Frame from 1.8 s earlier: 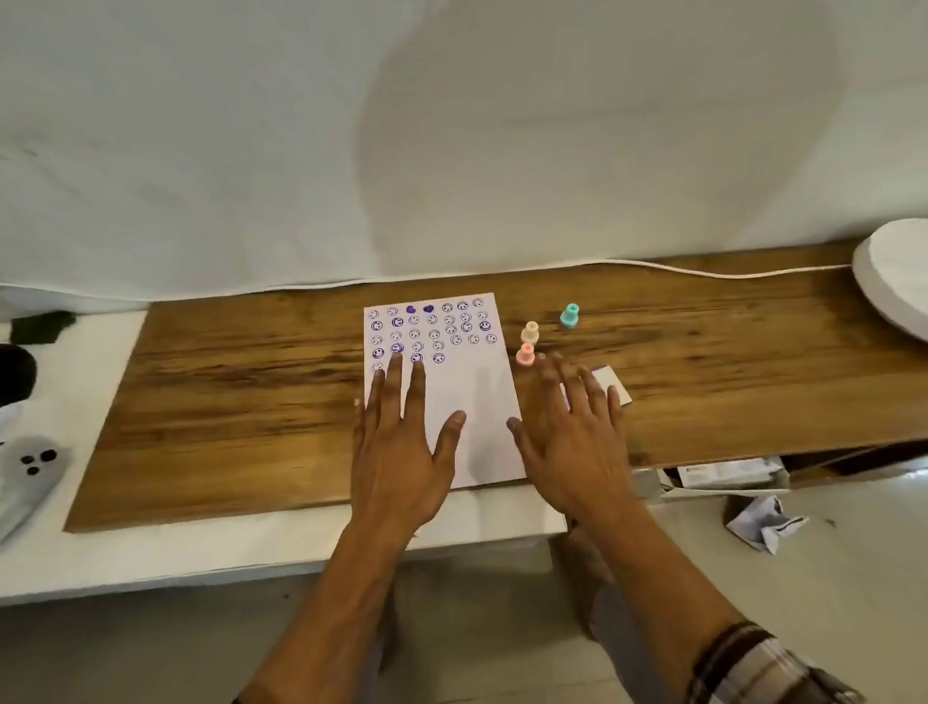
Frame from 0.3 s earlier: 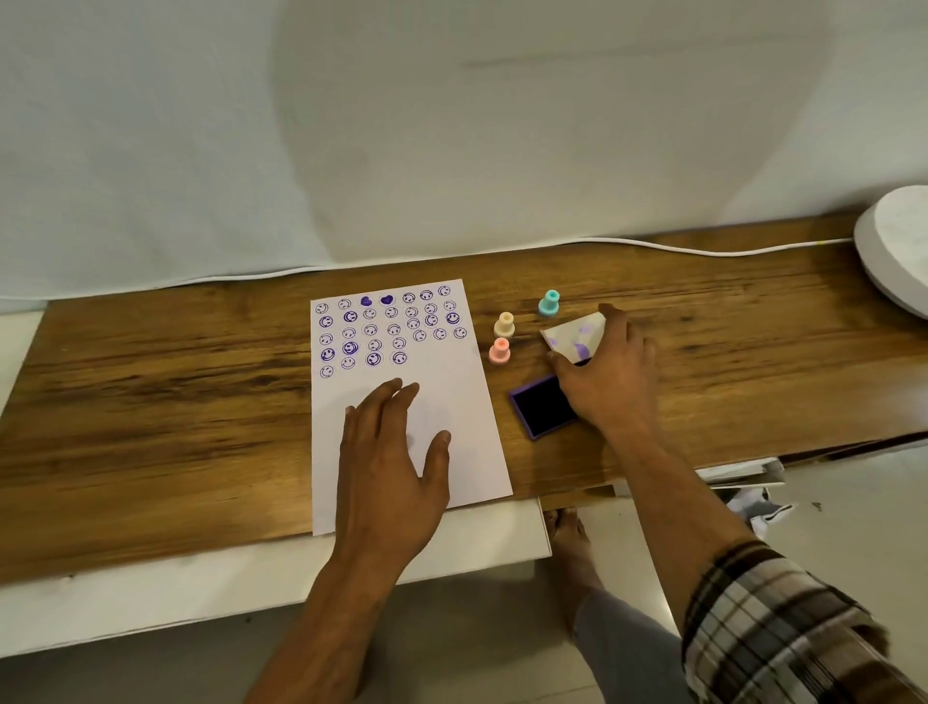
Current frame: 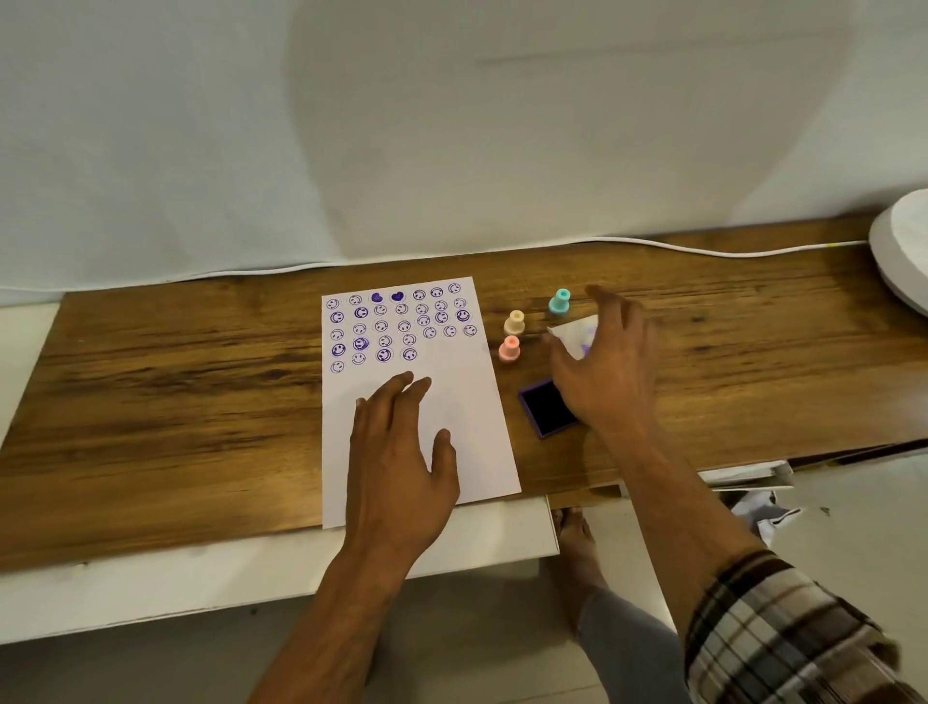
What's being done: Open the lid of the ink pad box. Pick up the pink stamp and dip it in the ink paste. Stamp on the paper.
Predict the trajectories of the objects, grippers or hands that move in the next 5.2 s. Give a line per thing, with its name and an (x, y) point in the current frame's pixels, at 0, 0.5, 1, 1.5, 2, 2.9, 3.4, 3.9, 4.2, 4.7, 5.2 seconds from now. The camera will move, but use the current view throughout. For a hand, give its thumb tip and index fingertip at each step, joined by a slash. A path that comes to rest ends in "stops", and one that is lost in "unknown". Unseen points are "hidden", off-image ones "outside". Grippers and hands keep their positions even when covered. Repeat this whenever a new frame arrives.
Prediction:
pink stamp: (510, 347) (486, 370) (474, 409) (512, 372) (542, 401) (537, 397) (538, 400) (432, 345) (416, 347) (408, 355) (406, 357)
small pink stamp cap: hidden hidden (456, 411) (434, 402) (421, 404) (413, 401) (411, 408) (399, 414) stops
left hand: (451, 435)/(423, 383) (452, 420)/(425, 375) (465, 426)/(454, 395) (432, 418)/(429, 398) (428, 414)/(417, 393) (417, 412)/(407, 391) (415, 419)/(405, 397) (402, 422)/(398, 408) stops
right hand: (547, 337)/(589, 292) (482, 372)/(487, 357) (477, 415)/(476, 393) (521, 389)/(525, 356) (550, 404)/(548, 380) (539, 408)/(543, 384) (541, 412)/(539, 386) (432, 347)/(428, 328) (430, 355)/(419, 332) (425, 359)/(414, 342) (425, 357)/(412, 344)

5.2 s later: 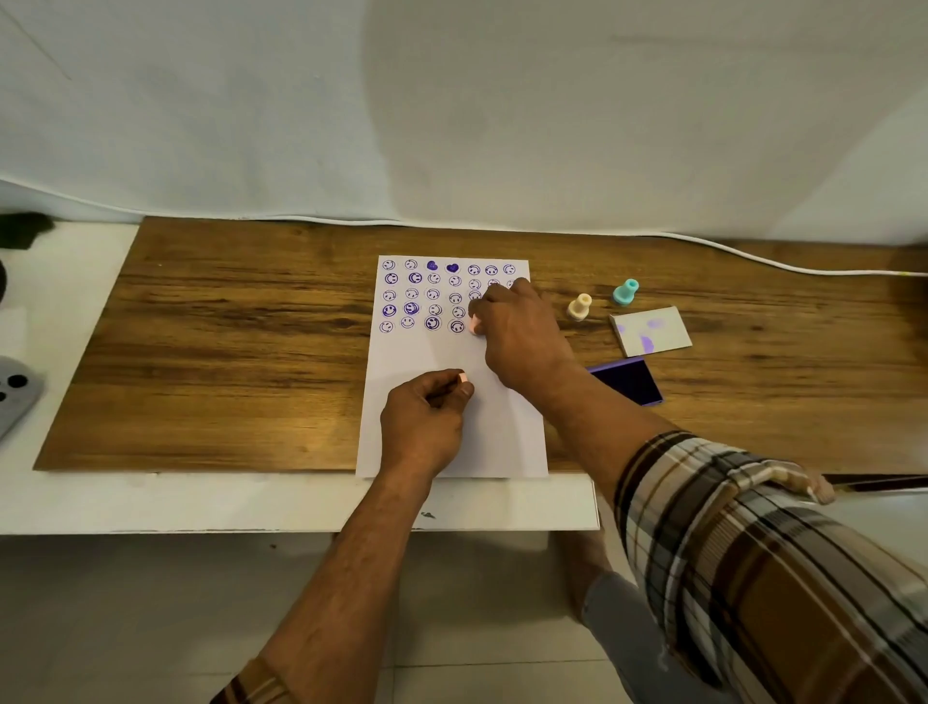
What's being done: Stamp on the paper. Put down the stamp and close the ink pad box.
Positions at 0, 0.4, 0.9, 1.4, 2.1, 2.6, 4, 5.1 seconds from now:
white ink-stained ink pad lid: (651, 331) (651, 331) (651, 331) (651, 331) (651, 331) (651, 331) (620, 385) (564, 395)
purple ink pad: (629, 382) (629, 382) (629, 382) (629, 382) (629, 382) (629, 382) (629, 382) (553, 377)
pink stamp: (474, 324) (473, 324) (592, 378) (552, 379) (549, 376) (576, 336) stops
small pink stamp cap: (464, 377) (463, 377) (475, 355) (526, 376) (529, 375) hidden hidden hidden
left hand: (469, 383)/(462, 372) (468, 382)/(461, 370) (479, 371)/(472, 351) (529, 391)/(522, 364) (528, 382)/(516, 358) (492, 371)/(484, 345) (485, 369)/(481, 339) (530, 395)/(530, 384)
right hand: (491, 326)/(479, 312) (492, 322)/(478, 310) (593, 385)/(605, 362) (557, 394)/(563, 365) (561, 373)/(564, 353) (579, 331)/(595, 307) (584, 395)/(663, 346) (520, 424)/(582, 351)

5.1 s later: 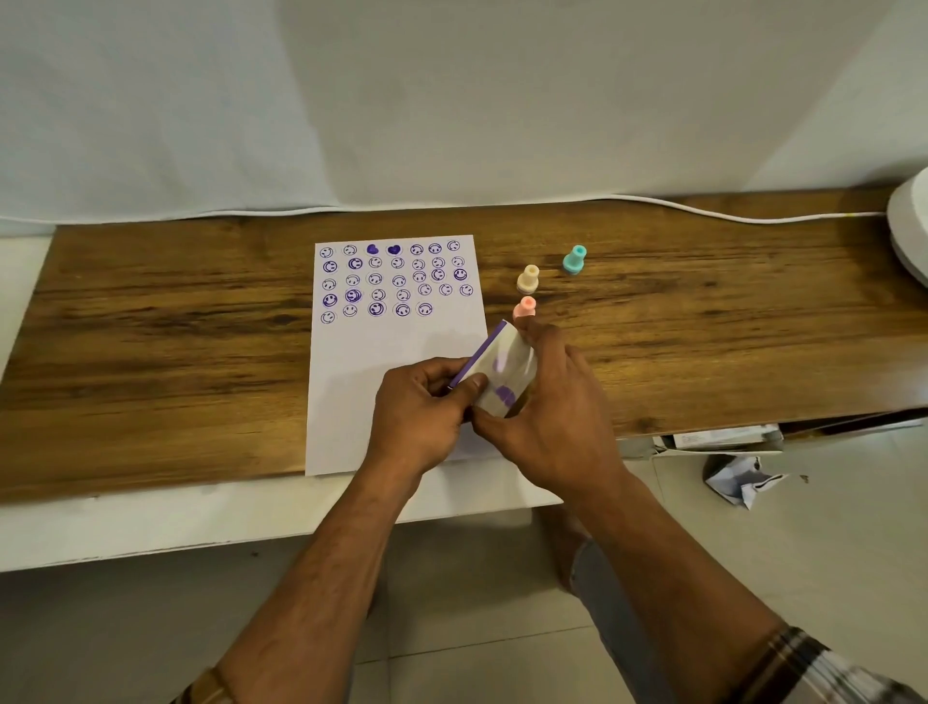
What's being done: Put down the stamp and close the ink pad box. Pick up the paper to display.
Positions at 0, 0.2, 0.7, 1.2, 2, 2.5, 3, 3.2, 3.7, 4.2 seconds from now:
white ink-stained ink pad lid: (503, 372) (509, 371) (588, 349) (600, 341) stops
purple ink pad: (478, 354) (486, 352) (576, 333) (581, 317) stops
white paper sheet with purple stamps: (399, 347) (399, 347) (399, 347) (399, 347) (399, 346) (395, 297) (442, 296) (441, 301) stops
left hand: (476, 376)/(477, 364) (484, 373)/(484, 356) (411, 350)/(404, 331) (396, 364)/(357, 336) (348, 350)/(338, 349) (341, 349)/(339, 328) (370, 351)/(369, 330) (372, 351)/(369, 329) (368, 350)/(363, 327) (367, 350)/(361, 328)
right hand: (467, 407)/(524, 324) (469, 400)/(534, 318) (553, 370)/(625, 322) (456, 398)/(481, 335) (445, 408)/(465, 356) (487, 353)/(513, 327) (511, 333)/(516, 331) stops

